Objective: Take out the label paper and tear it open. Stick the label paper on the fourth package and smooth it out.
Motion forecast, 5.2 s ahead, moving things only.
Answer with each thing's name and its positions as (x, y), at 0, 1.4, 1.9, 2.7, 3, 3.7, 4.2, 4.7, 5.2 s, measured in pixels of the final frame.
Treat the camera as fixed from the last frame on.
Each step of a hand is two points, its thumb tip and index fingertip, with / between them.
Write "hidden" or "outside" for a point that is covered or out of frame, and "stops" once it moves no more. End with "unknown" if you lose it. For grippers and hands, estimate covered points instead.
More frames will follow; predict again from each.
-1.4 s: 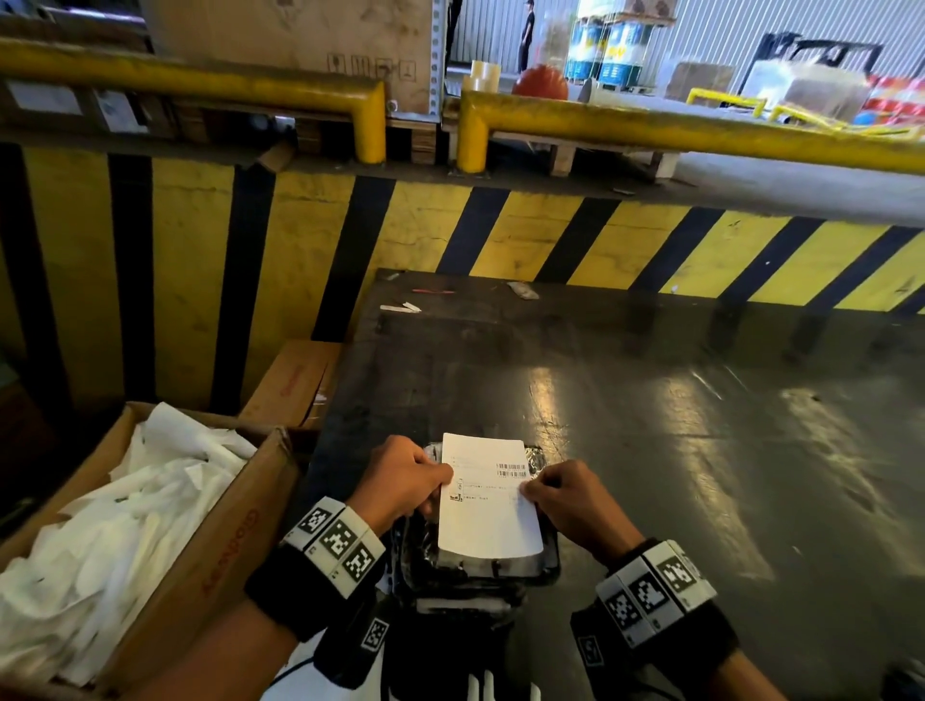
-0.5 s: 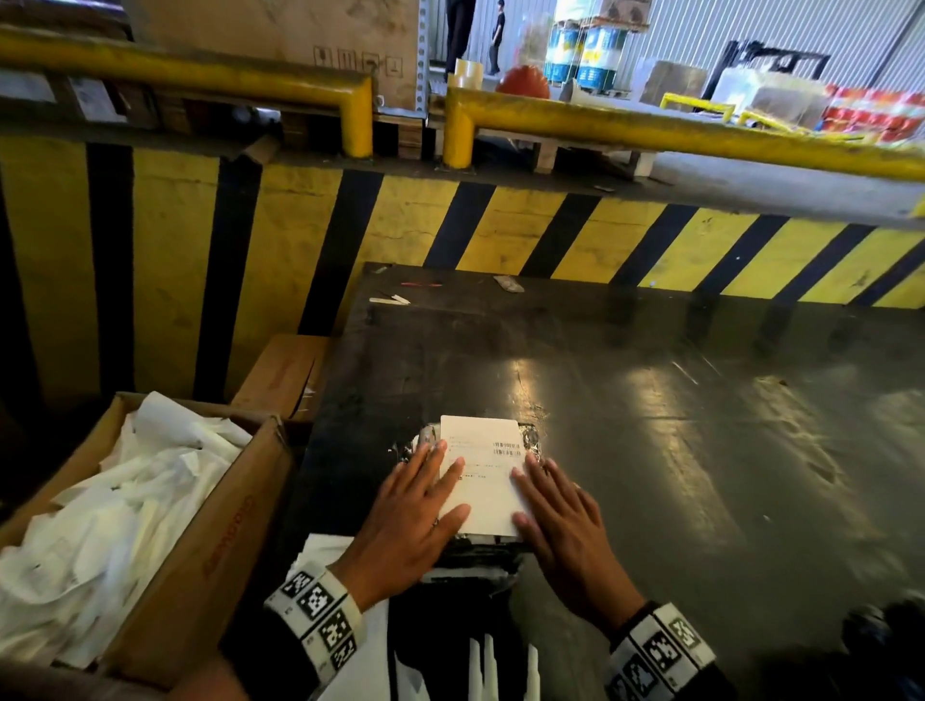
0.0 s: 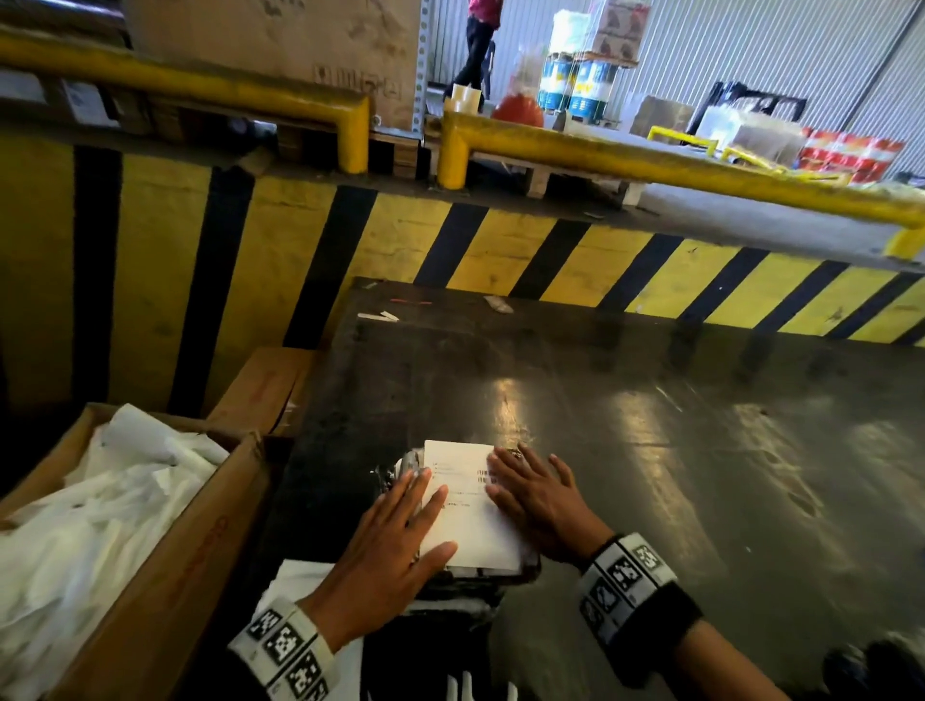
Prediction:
left hand: (451, 546)/(445, 479) (451, 554)/(436, 479) (450, 553)/(435, 479) (447, 560)/(434, 482) (444, 559)/(432, 482) (482, 605)/(497, 549) (410, 567)/(415, 542) (419, 558)/(439, 521) (430, 512)/(448, 478)
right hand: (492, 486)/(487, 450) (434, 466)/(433, 448) (437, 492)/(431, 454) (507, 572)/(506, 503) (448, 600)/(452, 537) (503, 525)/(495, 487) (507, 525)/(497, 488) (505, 528)/(495, 489) (498, 533)/(490, 489)

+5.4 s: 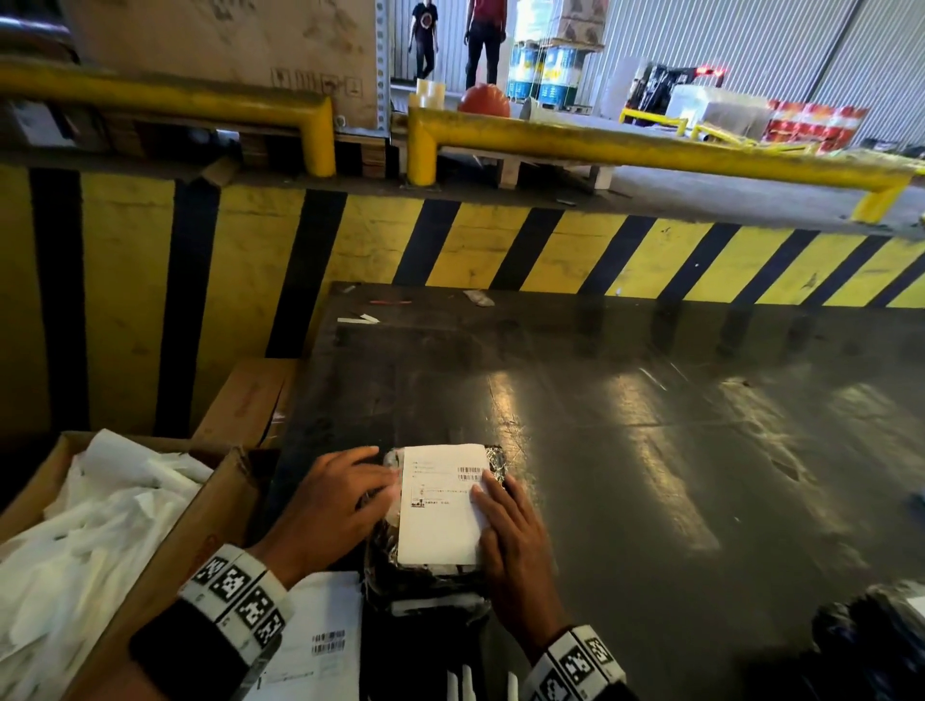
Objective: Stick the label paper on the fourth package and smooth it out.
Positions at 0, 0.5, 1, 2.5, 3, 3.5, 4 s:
white shipping label: (442, 504) (442, 504) (443, 509) outside outside outside outside
black plastic-wrapped package: (438, 517) (438, 517) (441, 518) outside outside outside outside
left hand: (399, 489)/(405, 477) (400, 494)/(398, 447) (413, 550)/(375, 486) outside/(602, 677) outside outside outside
right hand: (482, 524)/(473, 483) (484, 522)/(472, 485) (487, 528)/(509, 476) outside outside outside/(822, 698) outside

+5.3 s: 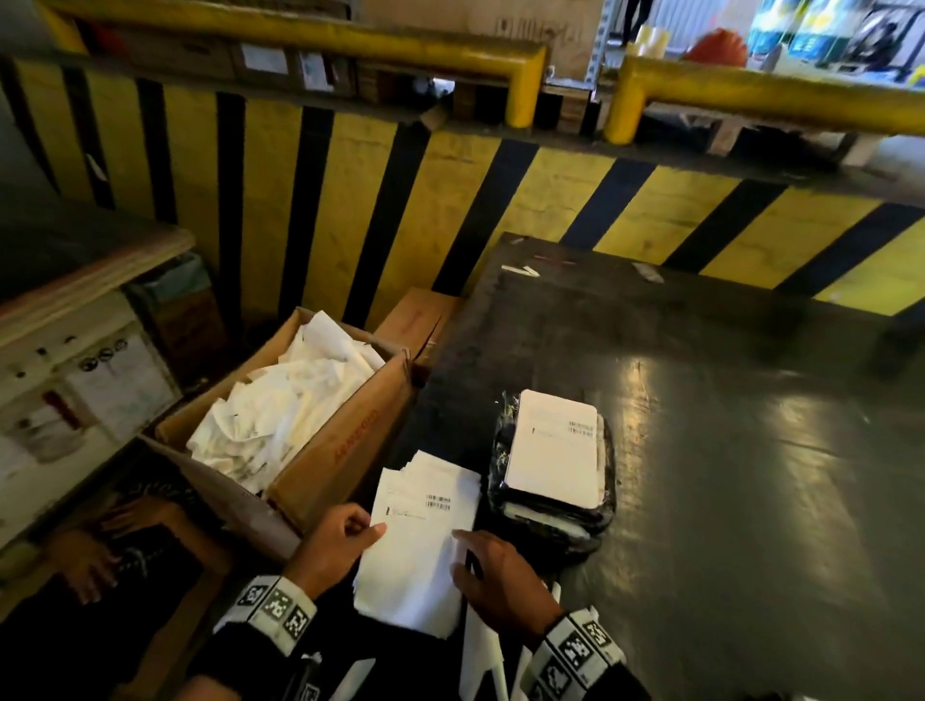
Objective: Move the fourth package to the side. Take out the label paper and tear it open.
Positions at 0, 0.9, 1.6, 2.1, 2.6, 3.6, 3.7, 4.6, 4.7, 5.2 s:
white shipping label: (415, 546) (478, 431) (500, 510) (470, 442) (423, 419) (470, 458) (485, 459) (546, 494) (548, 491) (564, 440)
curled white label backing paper: hidden hidden hidden (540, 464) (654, 457) (516, 637) (519, 613) stops
left hand: (379, 530)/(368, 535) (439, 400)/(440, 403) (503, 462)/(511, 443) (420, 406)/(424, 410) (360, 391)/(362, 396) (462, 435)/(466, 440) (486, 442)/(487, 450) (507, 464)/(502, 469) (513, 464)/(508, 470) (535, 418)/(534, 423)
right hand: (451, 560)/(449, 523) (531, 488)/(519, 494) (514, 467)/(501, 470) (608, 494)/(604, 509) (730, 475)/(728, 485) (518, 574)/(539, 600) (550, 500)/(538, 535) (593, 491)/(586, 503) (593, 492)/(587, 508) (601, 438)/(600, 453)

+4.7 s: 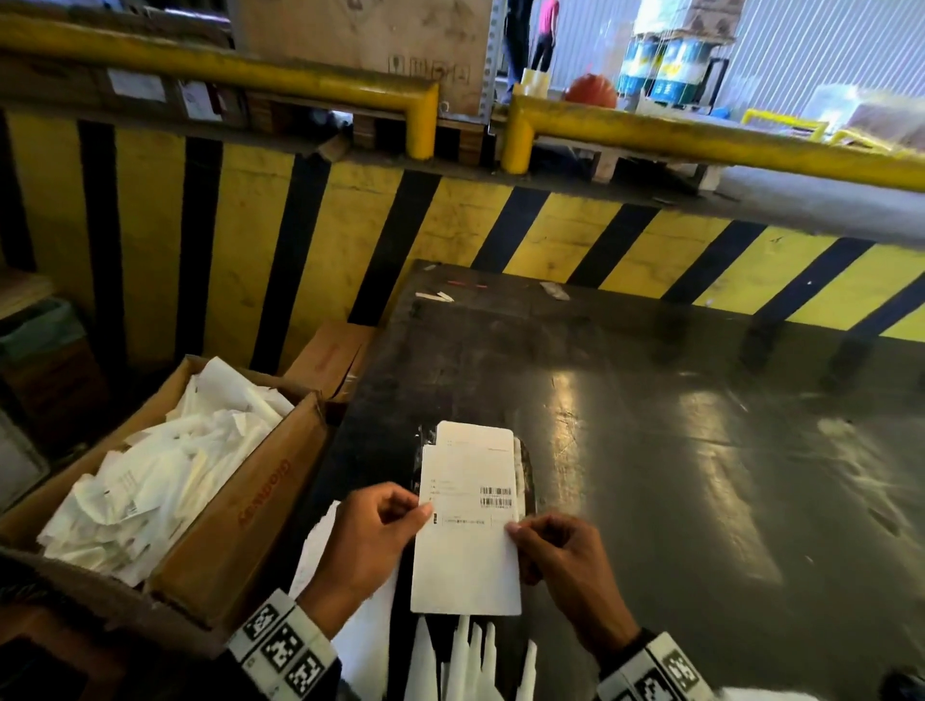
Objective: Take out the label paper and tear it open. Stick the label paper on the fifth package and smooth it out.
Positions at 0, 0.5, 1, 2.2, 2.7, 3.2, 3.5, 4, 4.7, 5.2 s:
white shipping label: (467, 529) (482, 471) (475, 476) stops
left hand: (430, 505)/(425, 513) (454, 449)/(452, 455) (445, 455)/(443, 461) (458, 511)/(451, 457) stops
right hand: (512, 522)/(508, 539) (519, 462)/(519, 477) (510, 469)/(512, 481) (503, 522)/(501, 474) (484, 455)/(497, 426) (474, 464)/(463, 434) (479, 439)/(479, 422) (463, 436)/(458, 420) (457, 452)/(446, 428) (490, 490)/(476, 457)

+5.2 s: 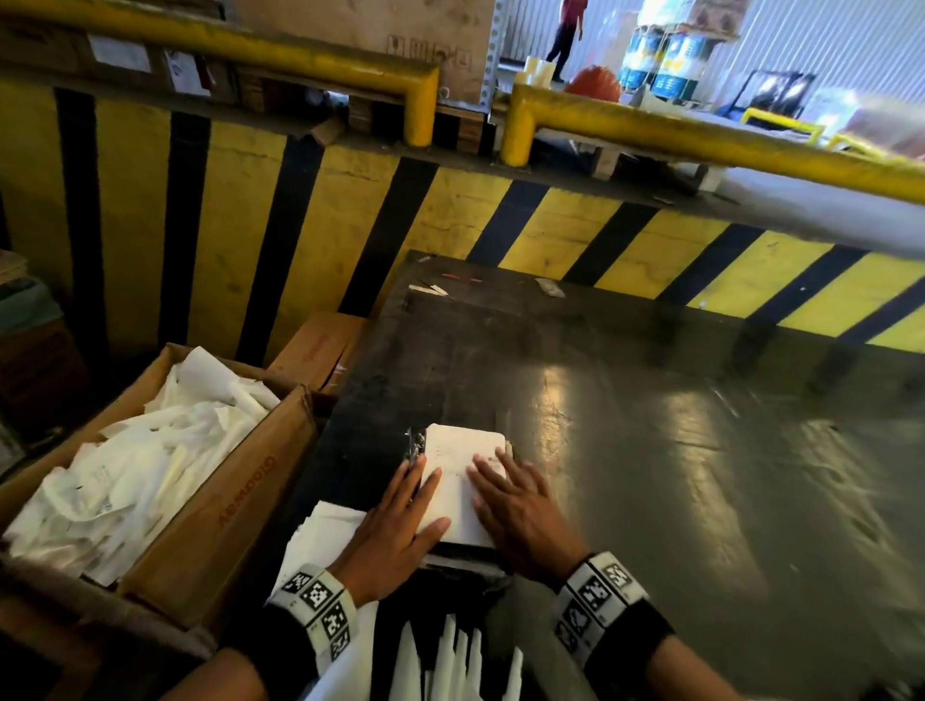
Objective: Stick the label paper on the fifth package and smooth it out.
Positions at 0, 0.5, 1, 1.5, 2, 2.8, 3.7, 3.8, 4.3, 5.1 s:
white shipping label: (464, 486) (464, 486) (464, 486) (464, 486) (464, 486) (464, 486) (464, 486) (464, 486) (464, 486) (487, 496)
black plastic-wrapped package: (461, 496) (461, 496) (461, 496) (461, 496) (461, 496) (461, 496) (461, 496) (461, 496) (461, 496) (486, 506)
left hand: (447, 521)/(438, 462) (445, 525)/(435, 463) (449, 519)/(435, 464) (451, 520)/(438, 467) (425, 573)/(442, 527) (398, 591)/(419, 555) (450, 479)/(454, 467) (463, 483)/(468, 454) (451, 457)/(449, 430) (457, 512)/(446, 461)
right hand: (480, 500)/(466, 462) (493, 520)/(491, 510) (507, 554)/(508, 534) (515, 588)/(517, 550) (481, 507)/(475, 462) (485, 508)/(476, 462) (476, 497)/(472, 469) (476, 500)/(475, 464) (479, 498)/(471, 473) (510, 517)/(539, 478)

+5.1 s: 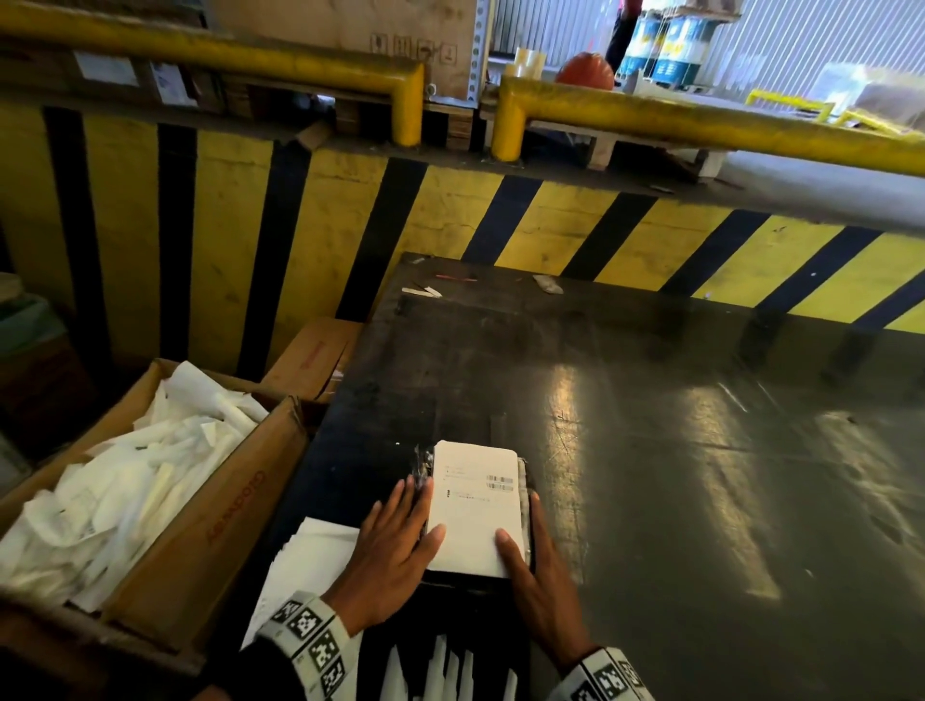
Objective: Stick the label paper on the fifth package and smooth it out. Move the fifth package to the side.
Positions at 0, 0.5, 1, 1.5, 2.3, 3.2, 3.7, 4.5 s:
white shipping label: (474, 510) (516, 530) (719, 666) outside outside hidden hidden hidden
black plastic-wrapped package: (473, 520) (513, 539) (710, 678) outside outside hidden hidden hidden
white shipping label: (303, 603) (303, 603) (303, 603) (303, 603) (303, 603) (298, 646) (306, 559) (336, 585)
left hand: (438, 531)/(431, 474) (426, 559)/(422, 502) (517, 630)/(499, 556) outside outside (260, 638)/(231, 654) (273, 545)/(268, 560) (317, 523)/(314, 493)
right hand: (499, 532)/(531, 488) (543, 550)/(571, 505) outside/(792, 650) outside outside/(681, 677) (328, 685)/(340, 639) (359, 582)/(371, 623) (389, 617)/(383, 616)

